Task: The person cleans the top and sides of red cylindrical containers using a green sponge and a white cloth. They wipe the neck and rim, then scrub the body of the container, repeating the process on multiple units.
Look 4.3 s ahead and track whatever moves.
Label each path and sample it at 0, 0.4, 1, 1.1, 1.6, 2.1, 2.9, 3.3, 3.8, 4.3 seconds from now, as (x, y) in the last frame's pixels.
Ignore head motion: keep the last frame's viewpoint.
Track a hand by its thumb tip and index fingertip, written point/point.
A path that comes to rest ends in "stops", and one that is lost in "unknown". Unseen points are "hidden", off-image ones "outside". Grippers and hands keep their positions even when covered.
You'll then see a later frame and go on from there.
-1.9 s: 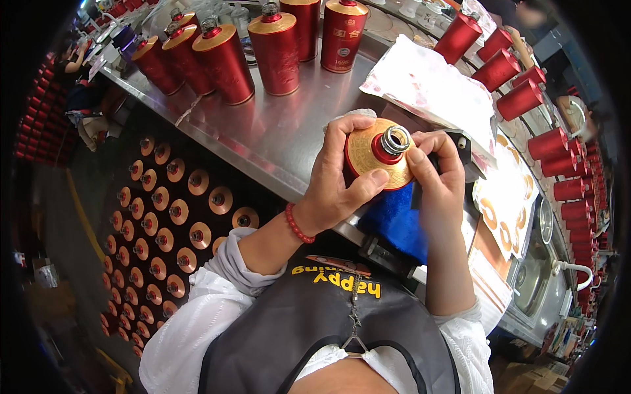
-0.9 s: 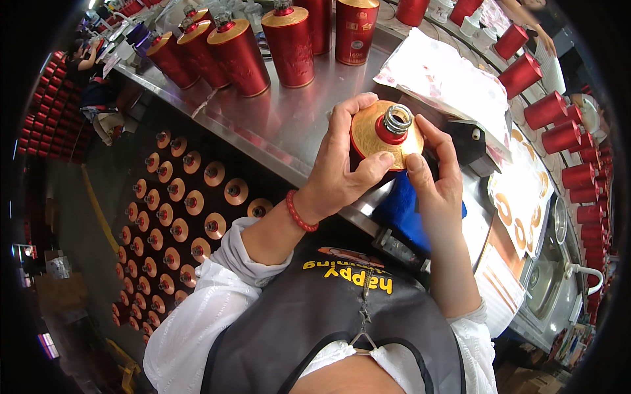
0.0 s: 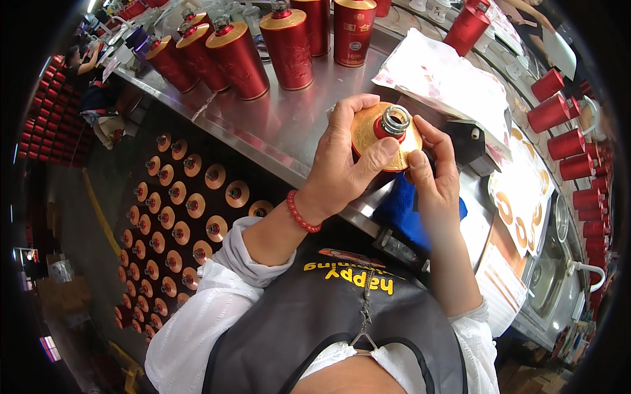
red bottle with gold shoulder: (383, 144) (381, 143) (380, 140) (379, 140) (382, 138) (381, 141) (387, 143) (386, 145) (403, 171) (410, 184)
green scraper with black grip: hidden hidden hidden hidden hidden (463, 160) (436, 156) (437, 137) (456, 112) (448, 134)
left hand: (394, 147)/(371, 100) (392, 155)/(369, 98) (386, 146)/(375, 94) (386, 148)/(374, 95) (390, 155)/(374, 98) (385, 182)/(363, 94) (376, 133)/(387, 100) (373, 142)/(381, 104) (400, 189)/(379, 105) (394, 201)/(390, 117)
right hand: (407, 151)/(413, 126) (406, 151)/(411, 124) (402, 147)/(409, 121) (399, 146)/(409, 119) (398, 144)/(409, 118) (448, 159)/(457, 133) (434, 149)/(439, 146) (429, 115)/(436, 108) (444, 110)/(453, 94) (440, 131)/(448, 105)

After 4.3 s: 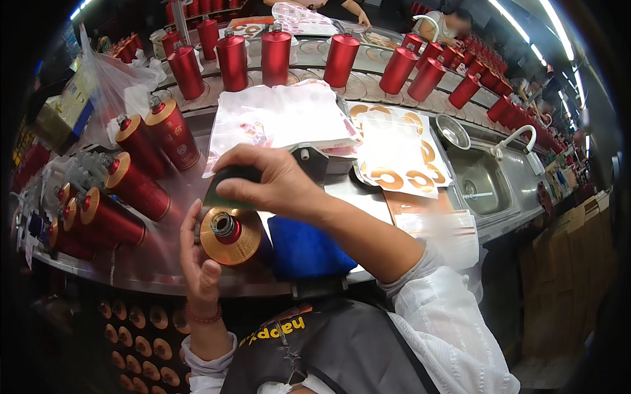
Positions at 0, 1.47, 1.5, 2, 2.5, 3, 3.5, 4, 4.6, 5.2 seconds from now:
red bottle with gold shoulder: (237, 238) (229, 230) (229, 230) (234, 230) (232, 230) (228, 226) (226, 226) (226, 222) (221, 226) (224, 219)
green scraper with black grip: (231, 187) (241, 176) (241, 177) (238, 171) (243, 173) (229, 171) (222, 168) (218, 176) (207, 176) (209, 178)
left hand: (217, 260)/(204, 203) (243, 253)/(209, 201) (249, 254)/(204, 204) (240, 252)/(222, 199) (237, 244)/(218, 199) (223, 238)/(223, 192) (233, 236)/(216, 194) (225, 240)/(214, 191) (215, 245)/(213, 202) (222, 237)/(215, 195)
right hand: (221, 191)/(218, 169) (223, 178)/(225, 169) (222, 179)/(224, 170) (219, 171)/(221, 157) (221, 176)/(221, 164) (209, 175)/(211, 166) (199, 175)/(198, 165) (196, 179)/(196, 173) (189, 178)/(188, 166) (188, 184)/(187, 176)

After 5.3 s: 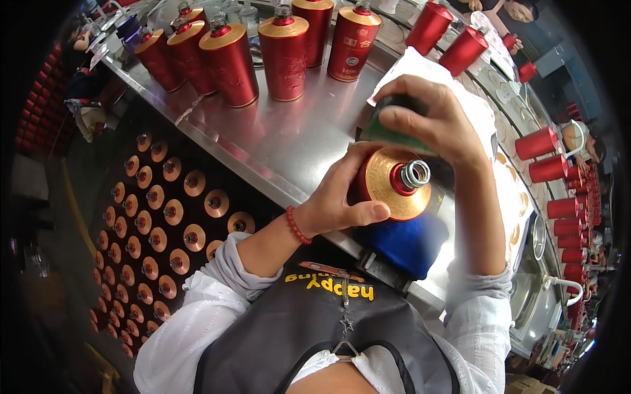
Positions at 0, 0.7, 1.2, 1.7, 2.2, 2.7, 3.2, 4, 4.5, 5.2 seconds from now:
red bottle with gold shoulder: (389, 185) (387, 168) (377, 150) (375, 155) (382, 169) (379, 150) (405, 180) (421, 196) stops
green scraper with black grip: (396, 121) (445, 172) (380, 194) (433, 175) (401, 120) (441, 149) (362, 138) stops
small steel bowl: (537, 234) (537, 234) (537, 234) (537, 234) (537, 234) (537, 234) (537, 234) (537, 234) (537, 234) (530, 222)
left hand: (389, 211)/(393, 147) (382, 213)/(378, 130) (392, 189)/(351, 123) (389, 197)/(354, 126) (389, 212)/(359, 136) (373, 192)/(367, 111) (433, 146)/(424, 153) (396, 134)/(392, 110) (391, 144)/(390, 122) (385, 138)/(385, 123)
right hand: (380, 116)/(377, 103) (431, 176)/(447, 159) (381, 201)/(380, 178) (422, 158)/(427, 155) (382, 99)/(384, 95) (443, 126)/(440, 123) (430, 198)/(432, 168) (418, 97)/(398, 89) (471, 139)/(459, 130) (532, 218)/(527, 230)

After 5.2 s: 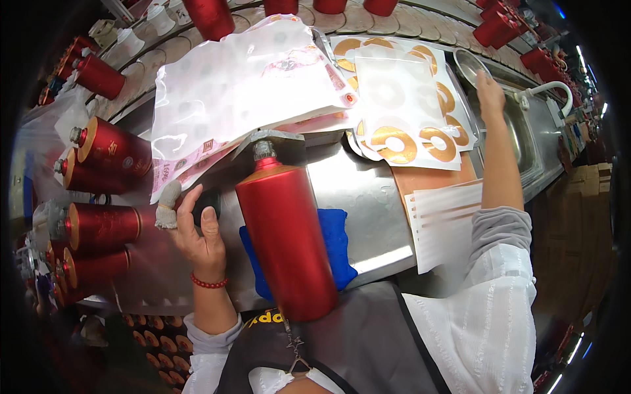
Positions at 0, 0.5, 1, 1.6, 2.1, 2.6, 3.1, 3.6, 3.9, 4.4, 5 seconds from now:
small steel bowl: (472, 69) (476, 76) (458, 38) (303, 45) (323, 31) (327, 28) (482, 74) (471, 72) (476, 79) stops
left hand: (208, 208)/(197, 187) (216, 200)/(207, 184) (220, 196)/(213, 184) (220, 197)/(212, 187) (218, 199)/(213, 188) (217, 198)/(212, 187) (206, 202)/(205, 192) (214, 201)/(211, 191) (215, 199)/(211, 189) (216, 206)/(211, 195) (216, 214)/(202, 192)
right hand: (473, 68)/(476, 83) (489, 89)/(489, 95) (489, 56)/(484, 60) (366, 14)/(367, 23) (379, 10)/(381, 18) (384, 13)/(380, 4) (497, 91)/(495, 95) (481, 74)/(479, 70) (338, 53)/(318, 53) (331, 38)/(345, 35) outside

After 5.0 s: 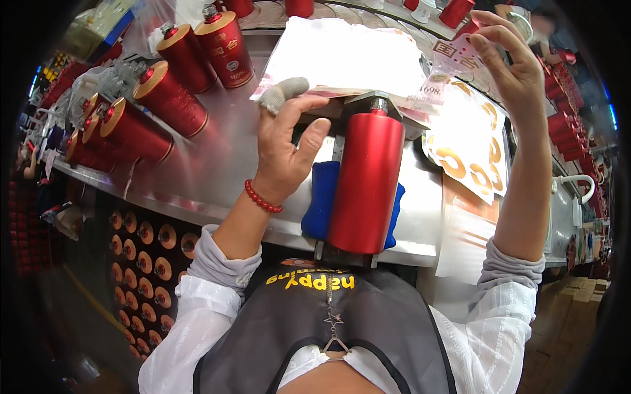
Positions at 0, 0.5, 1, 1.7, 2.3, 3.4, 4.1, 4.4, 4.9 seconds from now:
clear label decal with gold lettering: (444, 69) (469, 194) (430, 203) (375, 184) stops
left hand: (330, 122)/(326, 102) (358, 245)/(334, 171) (360, 245)/(336, 169) (367, 238)/(353, 163) (379, 191)/(378, 132) (373, 204)/(380, 142) (355, 239)/(373, 147) (346, 245)/(363, 150) (372, 195)/(377, 139)
right hand: (477, 41)/(473, 37) (503, 181)/(520, 174) (473, 143)/(468, 137) (403, 111)/(407, 108) (384, 170)/(392, 135) (378, 193)/(387, 150) (372, 243)/(402, 167) (380, 239)/(406, 165) (383, 197)/(400, 145)

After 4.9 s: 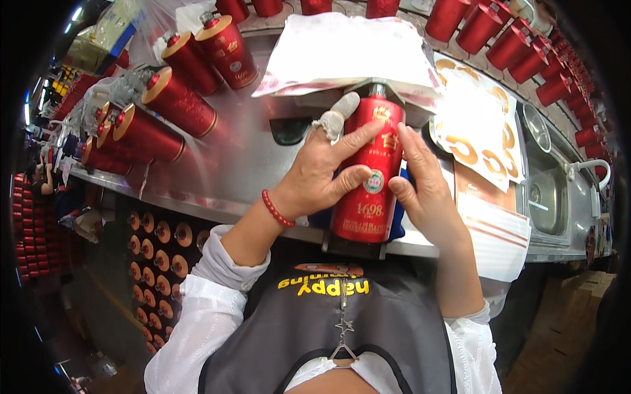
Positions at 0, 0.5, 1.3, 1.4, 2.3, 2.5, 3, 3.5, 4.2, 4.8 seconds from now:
right hand: (386, 182)/(401, 128) (381, 178)/(391, 127) (384, 212)/(409, 154) (382, 215)/(408, 156) (382, 220)/(408, 162) (380, 224)/(408, 162) (390, 194)/(407, 142) (382, 179)/(393, 129) (382, 180)/(394, 129) (388, 209)/(405, 142)

